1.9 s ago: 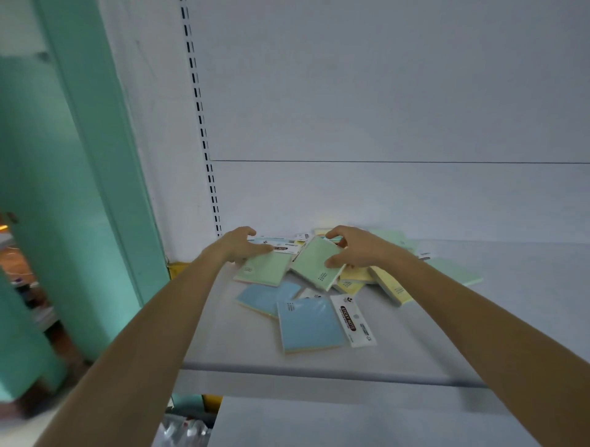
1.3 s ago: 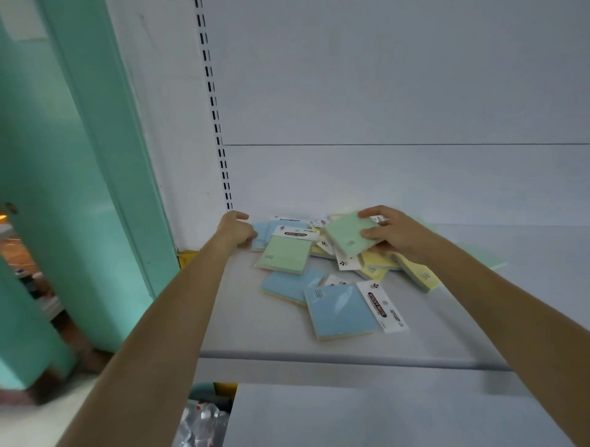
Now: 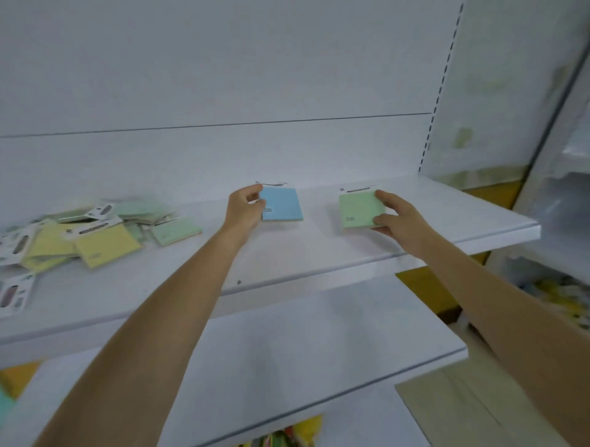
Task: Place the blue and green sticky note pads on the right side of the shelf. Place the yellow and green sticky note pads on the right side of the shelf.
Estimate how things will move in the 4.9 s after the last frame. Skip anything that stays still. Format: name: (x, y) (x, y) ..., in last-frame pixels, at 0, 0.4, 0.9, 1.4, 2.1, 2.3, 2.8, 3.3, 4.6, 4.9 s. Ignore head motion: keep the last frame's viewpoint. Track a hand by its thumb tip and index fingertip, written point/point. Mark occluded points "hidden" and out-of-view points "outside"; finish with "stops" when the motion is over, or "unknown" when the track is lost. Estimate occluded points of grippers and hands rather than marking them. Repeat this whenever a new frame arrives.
green sticky note pad: (361, 208) (429, 187) (420, 179) (413, 183) (426, 182) stops
blue sticky note pad: (280, 203) (354, 184) (378, 189) stops
yellow sticky note pad: (105, 243) (105, 243) (105, 243) (105, 243) (105, 243) (105, 243) (105, 243) (118, 239) (200, 216) (274, 194)
green sticky note pad: (174, 230) (174, 230) (174, 230) (174, 230) (174, 230) (174, 230) (174, 230) (167, 229) (264, 229) (362, 202)
left hand: (262, 203)/(262, 187) (341, 182)/(347, 172) (370, 182)/(365, 177) (385, 191)/(372, 188) (360, 172)/(347, 167) (332, 168)/(320, 160) (122, 206)/(108, 197) (121, 241)/(92, 225) (187, 211)/(180, 194) (272, 191)/(256, 177)
right hand: (376, 219)/(375, 195) (444, 195)/(445, 178) (442, 179)/(430, 172) (420, 184)/(421, 180) (397, 189)/(387, 179) (365, 193)/(352, 184) (213, 241)/(199, 229) (160, 238)/(163, 231) (283, 228)/(278, 211) (381, 205)/(375, 192)

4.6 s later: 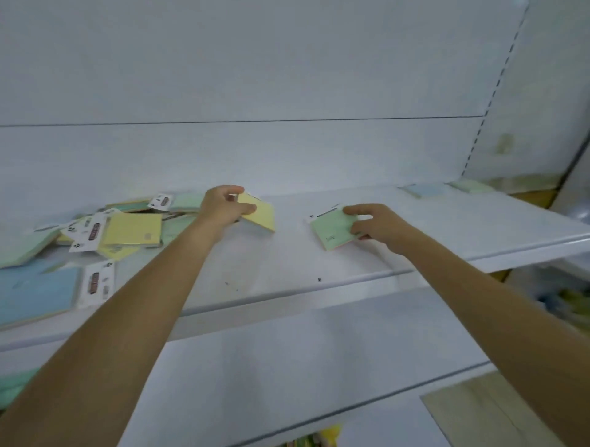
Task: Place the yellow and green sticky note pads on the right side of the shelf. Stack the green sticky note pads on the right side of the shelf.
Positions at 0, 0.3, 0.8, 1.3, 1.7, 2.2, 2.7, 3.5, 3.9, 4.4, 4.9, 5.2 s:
yellow sticky note pad: (258, 212) (332, 192) (378, 191) (370, 197) (363, 196) stops
green sticky note pad: (335, 228) (424, 206) (475, 181) (465, 183) (461, 183) (466, 182) stops
green sticky note pad: (24, 247) hidden hidden hidden hidden hidden hidden hidden (30, 242) (3, 235) (54, 185) (192, 180)
green sticky note pad: (185, 202) (185, 202) (185, 202) (185, 202) (185, 202) (185, 202) (185, 202) (185, 202) (191, 201) (201, 195) (240, 196) (315, 203)
left hand: (255, 207)/(245, 189) (336, 190)/(317, 175) (386, 188)/(365, 180) (369, 196)/(355, 190) (486, 215)/(474, 205) (485, 214)/(473, 203) (382, 217)/(373, 204) (68, 219)/(63, 209) (37, 236)/(17, 224) (23, 228)/(26, 210) (67, 184)/(65, 167) (193, 178)/(199, 161)
right hand: (351, 228)/(343, 210) (448, 208)/(439, 195) (501, 183)/(490, 173) (492, 175)/(482, 171) (470, 185)/(468, 185) (471, 181)/(472, 172) (371, 179)/(361, 165) (191, 193)/(183, 183) (182, 205)/(180, 190) (212, 182)/(197, 176) (255, 202)/(249, 179) (331, 216)/(327, 192)

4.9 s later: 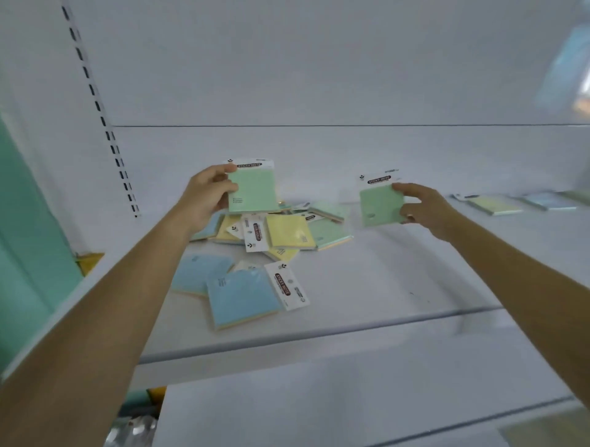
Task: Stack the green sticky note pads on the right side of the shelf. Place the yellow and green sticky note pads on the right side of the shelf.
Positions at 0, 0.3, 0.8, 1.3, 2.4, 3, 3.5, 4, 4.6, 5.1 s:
green sticky note pad: (252, 187) (357, 187) (523, 211) (558, 187) (561, 180) (588, 189) outside outside stops
green sticky note pad: (382, 203) (466, 214) outside outside outside hidden hidden hidden hidden hidden
left hand: (236, 185)/(240, 169) (349, 183)/(351, 166) (530, 207)/(522, 191) (567, 183)/(558, 169) (579, 176)/(564, 164) outside outside (560, 189)/(537, 176) (393, 252)/(364, 233) (272, 227)/(261, 209)
right hand: (403, 210)/(392, 186) (488, 228)/(478, 203) outside outside outside outside outside outside/(581, 201) (458, 260)/(427, 241) (335, 202)/(326, 192)

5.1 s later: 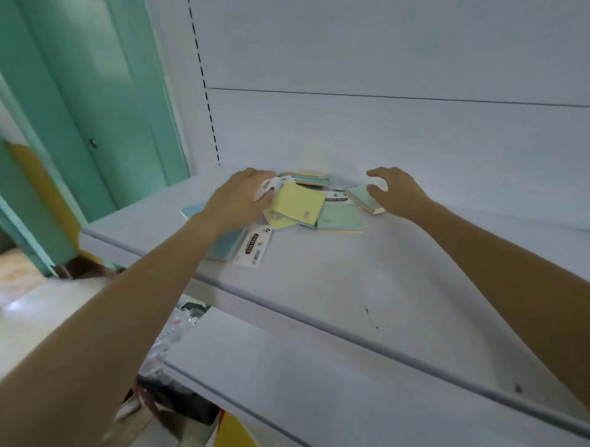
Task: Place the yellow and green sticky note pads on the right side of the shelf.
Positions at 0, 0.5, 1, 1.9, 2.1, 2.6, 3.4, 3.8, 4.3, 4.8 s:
yellow sticky note pad: (297, 203) (307, 200) (292, 191) (402, 195) (491, 216) outside outside outside outside outside
green sticky note pad: (365, 198) (374, 202) (384, 197) (495, 247) outside outside outside outside outside outside
left hand: (270, 191)/(273, 173) (301, 194)/(313, 171) (289, 183)/(288, 161) (380, 182)/(395, 166) (464, 200)/(478, 180) (585, 235)/(587, 209) outside outside outside outside
right hand: (367, 189)/(367, 176) (363, 197)/(378, 186) (394, 199)/(391, 182) (520, 268)/(518, 234) outside outside outside outside outside outside

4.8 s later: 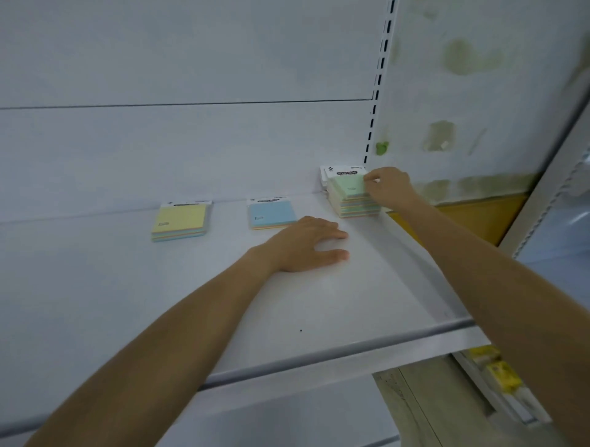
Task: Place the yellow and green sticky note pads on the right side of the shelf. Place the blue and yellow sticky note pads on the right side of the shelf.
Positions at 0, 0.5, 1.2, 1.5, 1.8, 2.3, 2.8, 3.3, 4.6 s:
blue sticky note pad: outside outside outside outside outside outside outside outside (27, 223)
yellow sticky note pad: outside outside outside outside outside outside outside outside (99, 288)
left hand: (345, 254)/(347, 232) (334, 242)/(335, 220) outside outside outside outside outside outside outside
right hand: (372, 181)/(364, 184) (345, 174)/(346, 161) outside outside outside outside outside outside (117, 319)/(130, 272)

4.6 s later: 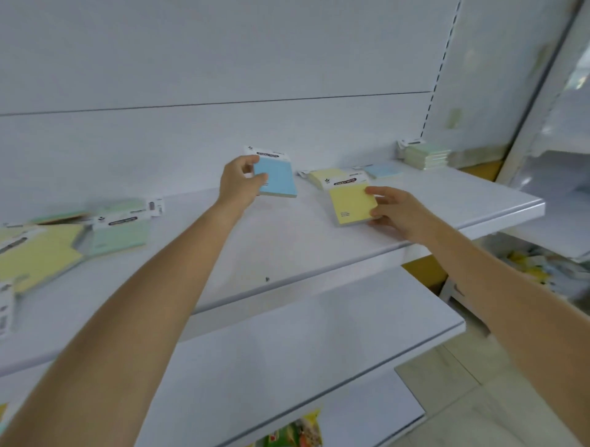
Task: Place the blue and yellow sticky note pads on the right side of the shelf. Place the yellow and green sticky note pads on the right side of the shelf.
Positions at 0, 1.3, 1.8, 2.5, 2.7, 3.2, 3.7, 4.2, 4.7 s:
blue sticky note pad: (274, 175) (295, 150) (372, 159) (371, 172) (373, 167) stops
yellow sticky note pad: (352, 201) (332, 171) stops
yellow sticky note pad: (35, 256) (35, 256) (35, 256) (35, 256) (35, 256) (35, 256) (35, 256) (63, 245) (61, 232)
green sticky note pad: (120, 233) (120, 233) (120, 233) (120, 233) (120, 233) (120, 233) (120, 233) (141, 236) (167, 230)
left hand: (264, 176)/(258, 160) (304, 147)/(295, 134) (386, 152)/(372, 145) (390, 170)/(379, 163) (395, 165)/(385, 155) (298, 162)/(288, 150) (41, 245)/(24, 237) (46, 255)/(28, 244) (56, 240)/(40, 211)
right hand: (371, 215)/(362, 193) (359, 160)/(354, 151) (418, 185)/(425, 179) (418, 186)/(425, 179) (418, 184)/(426, 179) (308, 196)/(298, 185) (137, 246)/(136, 231) (137, 243)/(153, 238) (180, 224)/(167, 216)

